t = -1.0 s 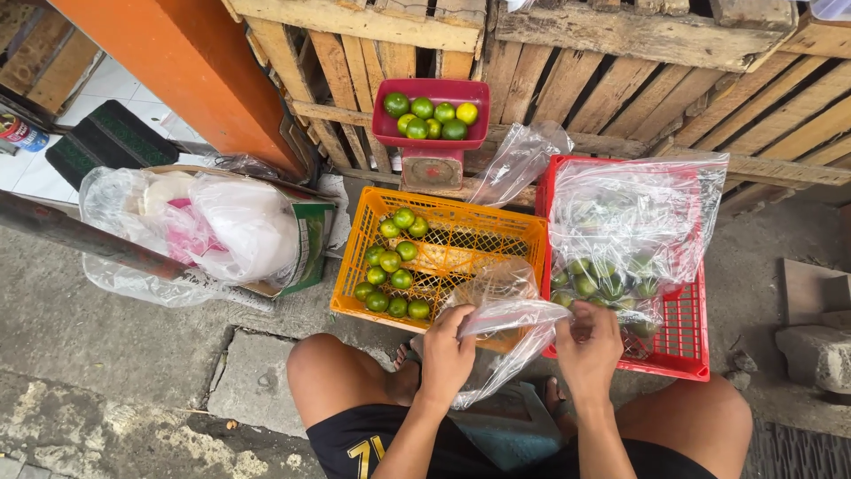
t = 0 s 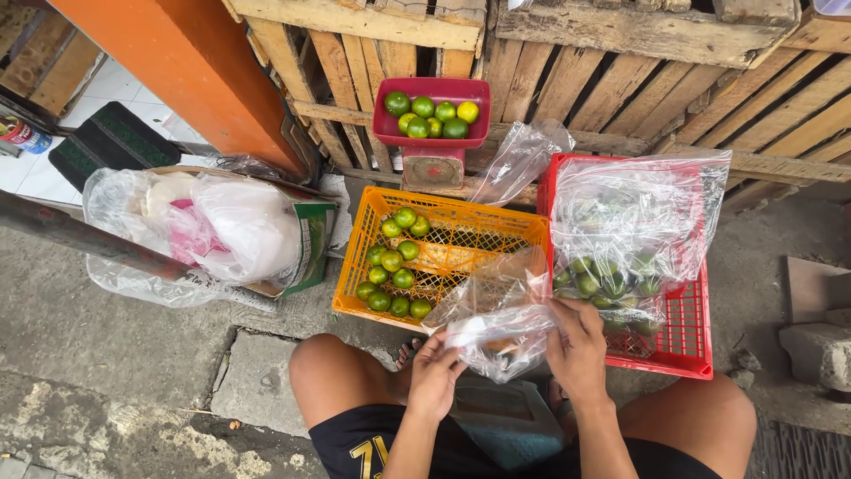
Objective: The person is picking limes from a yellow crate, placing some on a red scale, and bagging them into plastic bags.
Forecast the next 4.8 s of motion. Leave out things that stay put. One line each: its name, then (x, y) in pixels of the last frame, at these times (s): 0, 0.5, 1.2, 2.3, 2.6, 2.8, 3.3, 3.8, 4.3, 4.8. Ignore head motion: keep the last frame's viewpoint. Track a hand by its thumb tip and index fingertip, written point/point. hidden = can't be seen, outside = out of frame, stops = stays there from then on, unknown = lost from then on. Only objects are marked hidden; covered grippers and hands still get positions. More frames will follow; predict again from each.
clear plastic zip bag: (496, 323) (504, 338) (491, 348) (491, 329) (503, 330) (504, 333) (505, 331) (507, 333) (504, 337) (493, 345)
left hand: (460, 348)/(455, 335) (465, 355)/(450, 370) (469, 350)/(445, 371) (439, 351)/(435, 331) (448, 350)/(440, 346) (446, 348)/(440, 353) (442, 355)/(438, 344) (449, 354)/(446, 364) (441, 352)/(446, 352) (432, 346)/(436, 345)
right hand: (561, 325)/(549, 300) (579, 323)/(575, 304) (557, 327)/(540, 319) (564, 324)/(561, 322) (578, 325)/(578, 318) (579, 327)/(582, 319) (582, 323)/(592, 323) (582, 320)/(592, 316) (574, 316)/(559, 306) (562, 330)/(543, 326)

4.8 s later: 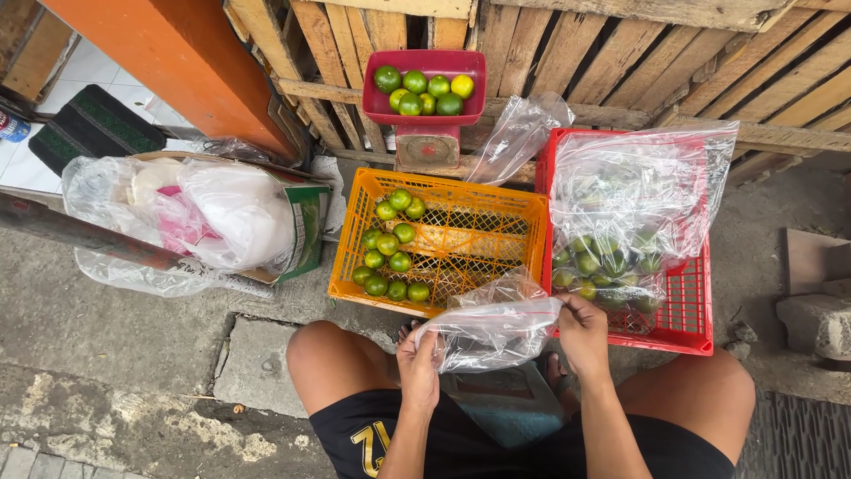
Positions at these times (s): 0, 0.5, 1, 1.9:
clear plastic zip bag: (493, 327) (499, 332) (502, 323) (523, 343)
left hand: (431, 330)/(436, 329) (442, 332)/(426, 344) (418, 353)/(410, 343) (496, 367)/(497, 350)
right hand: (563, 311)/(543, 307) (579, 310)/(575, 299) (585, 328)/(574, 297) (545, 328)/(532, 306)

